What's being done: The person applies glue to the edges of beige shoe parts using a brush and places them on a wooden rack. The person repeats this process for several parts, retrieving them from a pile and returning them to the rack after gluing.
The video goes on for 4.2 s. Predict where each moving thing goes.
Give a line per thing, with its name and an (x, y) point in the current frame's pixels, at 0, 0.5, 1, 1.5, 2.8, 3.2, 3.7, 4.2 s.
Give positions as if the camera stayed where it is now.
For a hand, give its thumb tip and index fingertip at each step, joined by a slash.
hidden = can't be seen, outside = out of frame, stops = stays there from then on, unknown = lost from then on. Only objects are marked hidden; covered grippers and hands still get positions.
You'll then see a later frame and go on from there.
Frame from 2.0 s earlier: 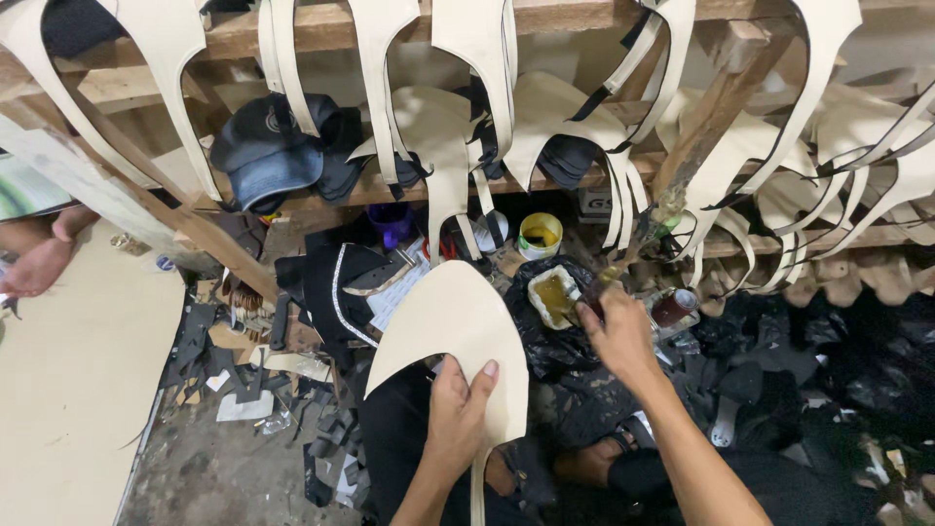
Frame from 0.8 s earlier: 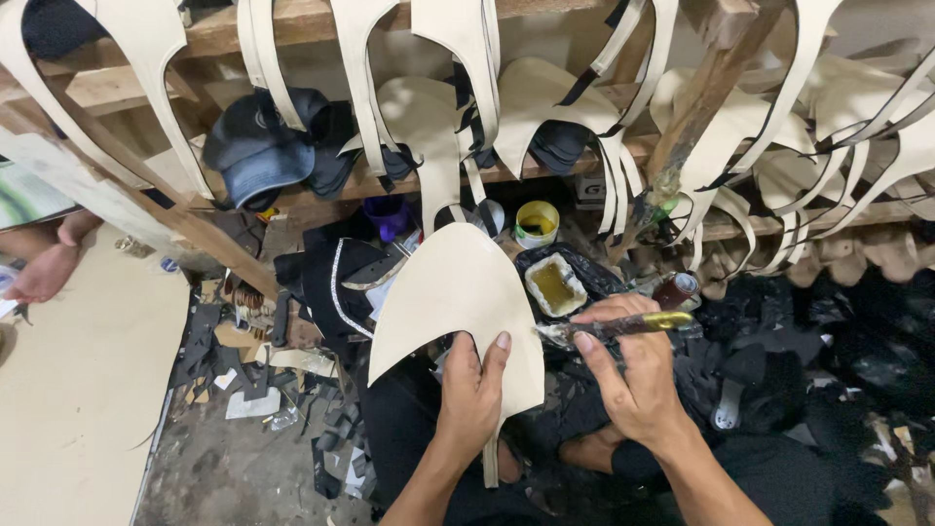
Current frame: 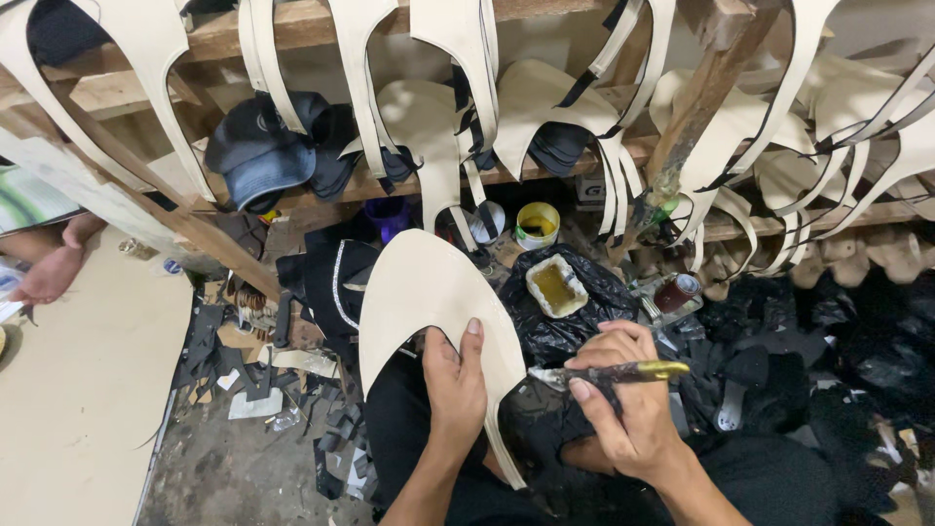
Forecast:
glue brush with yellow-tipped handle: (609, 374) (571, 377) (641, 375) (700, 392) (705, 428) (661, 408) (698, 348) (724, 364)
beige shoe upper with strap: (434, 295) (439, 292) (514, 345) (524, 325) (494, 305) (492, 305) (597, 355) (573, 309)
left hand: (474, 327)/(476, 320) (441, 304)/(439, 285) (556, 375)/(568, 367) (558, 333)/(569, 336) (520, 307)/(535, 311) (516, 306)/(536, 314) (628, 434)/(634, 392) (557, 336)/(563, 321)
right hand: (568, 386)/(566, 370) (547, 410)/(557, 340) (593, 404)/(642, 322) (655, 394)/(685, 344) (657, 391)/(650, 377) (635, 394)/(626, 381) (643, 391)/(698, 291) (714, 392)/(726, 339)

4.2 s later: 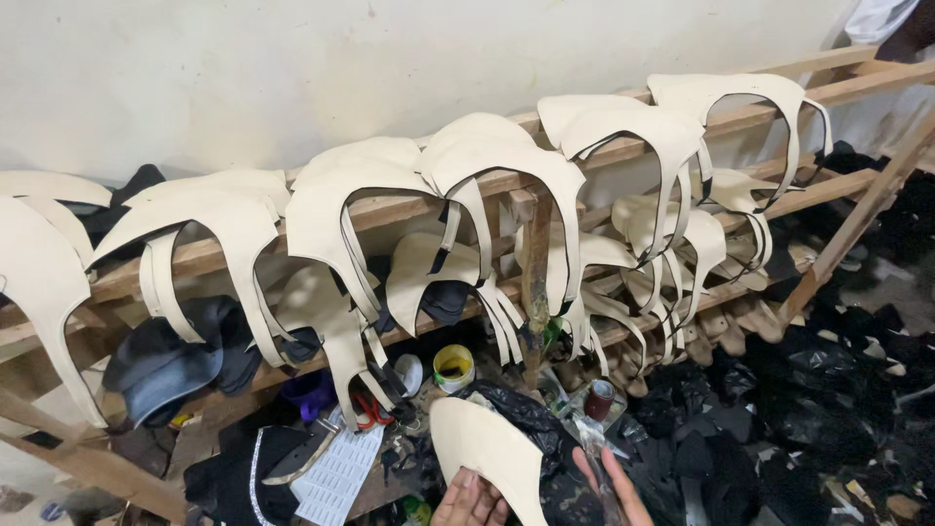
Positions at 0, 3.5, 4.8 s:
glue brush with yellow-tipped handle: (600, 468) (746, 461) (587, 484)
beige shoe upper with strap: (486, 446) (600, 122) (600, 122)
left hand: (466, 480)/(473, 462) (634, 511)/(639, 489) (207, 505)/(170, 504)
right hand: (600, 498)/(597, 443) (710, 466)/(775, 445) (563, 508)/(603, 466)

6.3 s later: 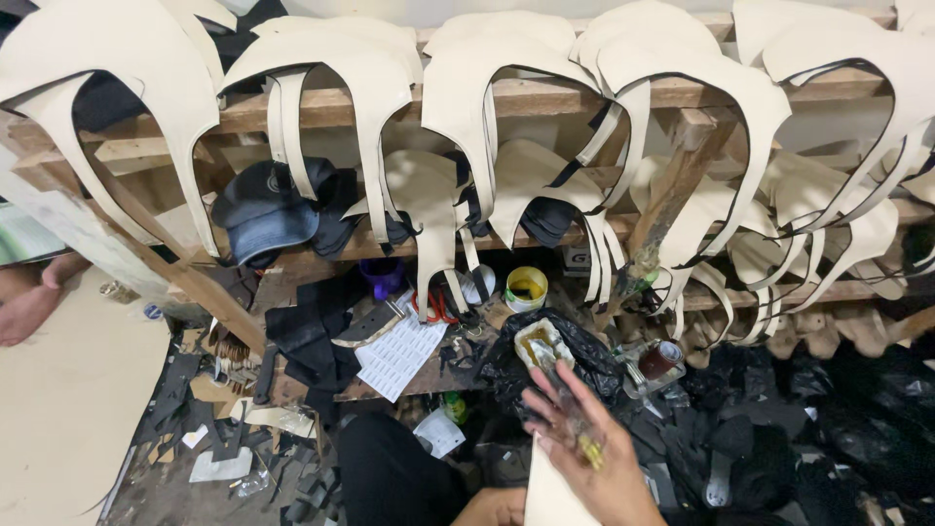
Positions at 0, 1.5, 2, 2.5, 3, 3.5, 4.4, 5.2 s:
glue brush with yellow-tipped handle: (567, 405) (610, 397) (610, 401) (606, 406) (594, 411) (590, 424) (607, 436) (607, 394)
beige shoe upper with strap: (552, 489) (516, 487) (519, 499) (512, 491) (509, 486) (505, 488) (531, 465) (480, 435)
left hand: (551, 522)/(568, 499) (513, 446)/(519, 396) (517, 459)/(521, 405) (510, 449)/(515, 397) (503, 445)/(508, 397) (493, 431)/(499, 398) (508, 445)/(521, 433) (461, 424)/(465, 405)
right hand: (546, 427)/(564, 355) (574, 401)/(570, 384) (579, 407)/(575, 392) (576, 414)/(572, 400) (570, 418)/(566, 403) (560, 426)/(560, 411) (579, 433)/(576, 404) (589, 409)/(578, 393)

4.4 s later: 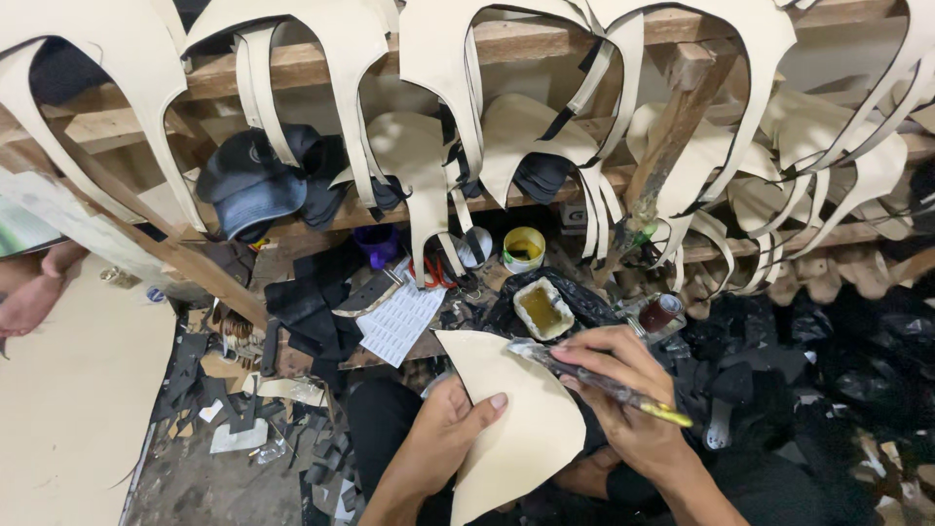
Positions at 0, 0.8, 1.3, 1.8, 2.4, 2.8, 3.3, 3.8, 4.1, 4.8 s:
glue brush with yellow-tipped handle: (599, 383) (599, 342) (558, 305) (576, 306) (589, 341) (580, 347) (580, 351) (576, 354) (586, 386) (615, 352)
beige shoe upper with strap: (522, 413) (475, 389) (443, 419) (461, 395) (505, 406) (501, 405) (499, 401) (465, 373) (480, 379) (452, 372)
left hand: (502, 397)/(515, 386) (456, 380)/(460, 363) (426, 436)/(440, 422) (446, 398)/(458, 387) (487, 408)/(501, 392) (484, 410)/(502, 397) (484, 400)/(499, 393) (453, 382)/(459, 365) (466, 389)/(474, 367) (456, 398)/(460, 378)
right hand: (571, 381)/(567, 354) (581, 358)/(570, 343) (542, 316)/(546, 310) (566, 317)/(578, 312) (565, 356)/(556, 340) (561, 368)/(552, 355) (564, 370)/(557, 358) (569, 366)/(561, 354) (560, 375)/(556, 351) (574, 345)/(574, 320)

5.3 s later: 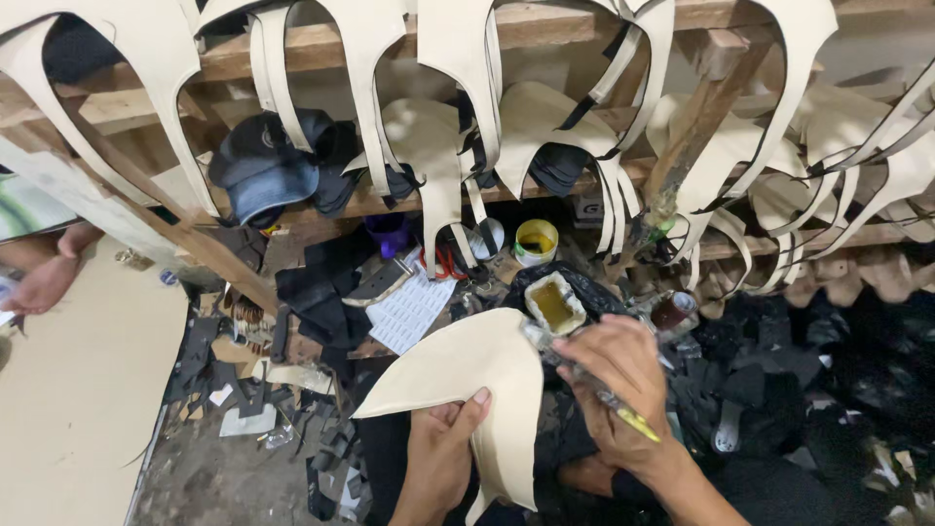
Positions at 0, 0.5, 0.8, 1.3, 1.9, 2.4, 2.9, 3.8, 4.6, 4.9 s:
glue brush with yellow-tipped handle: (592, 383) (579, 299) (572, 293) (629, 319) (601, 339) (650, 341) (621, 383) (631, 358) (601, 413) (613, 428)
beige shoe upper with strap: (478, 368) (413, 385) (408, 385) (480, 354) (482, 359) (454, 335) (474, 318) (474, 321) (445, 309) (437, 310)
left hand: (480, 392)/(477, 368) (422, 413)/(434, 389) (421, 410)/(432, 399) (493, 381)/(491, 363) (493, 379)/(489, 356) (489, 384)/(479, 356) (520, 382)/(520, 349) (519, 380)/(524, 354) (497, 357)/(498, 333) (485, 351)/(488, 332)
right hand: (564, 371)/(562, 345) (563, 310)/(565, 300) (566, 312)/(570, 305) (590, 323)/(588, 304) (575, 353)/(571, 336) (605, 360)/(592, 344) (585, 373)/(589, 351) (594, 368)/(589, 353) (568, 413)/(567, 395) (576, 424)/(576, 408)

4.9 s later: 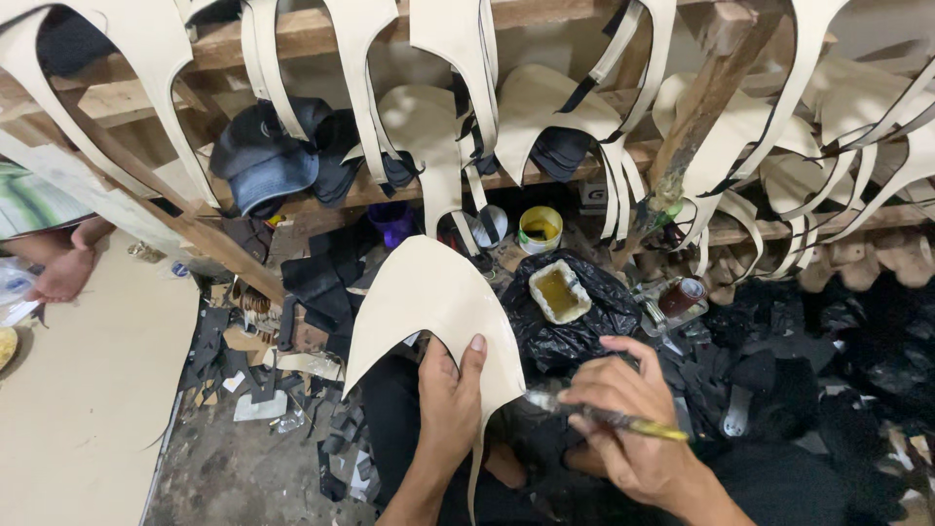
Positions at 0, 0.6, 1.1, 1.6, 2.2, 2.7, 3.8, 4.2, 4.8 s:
glue brush with yellow-tipped handle: (606, 416) (577, 412) (587, 409) (657, 390) (709, 457) (672, 450) (684, 457) (698, 421) (699, 362)
beige shoe upper with strap: (431, 298) (412, 299) (420, 300) (530, 337) (520, 290) (528, 311) (499, 303) (499, 306) (619, 368)
left hand: (480, 339)/(483, 320) (456, 334)/(452, 307) (437, 318)/(424, 288) (565, 387)/(572, 366) (555, 324)/(569, 330) (539, 318)/(552, 330) (529, 324)/(542, 329) (522, 318)/(538, 321) (629, 450)/(646, 394)
right hand: (569, 413)/(569, 396) (563, 419)/(557, 398) (548, 447)/(578, 354) (598, 418)/(664, 340) (676, 438)/(666, 412) (646, 426)/(640, 406) (638, 422)/(637, 407) (652, 398)/(645, 386) (644, 415)/(705, 307)

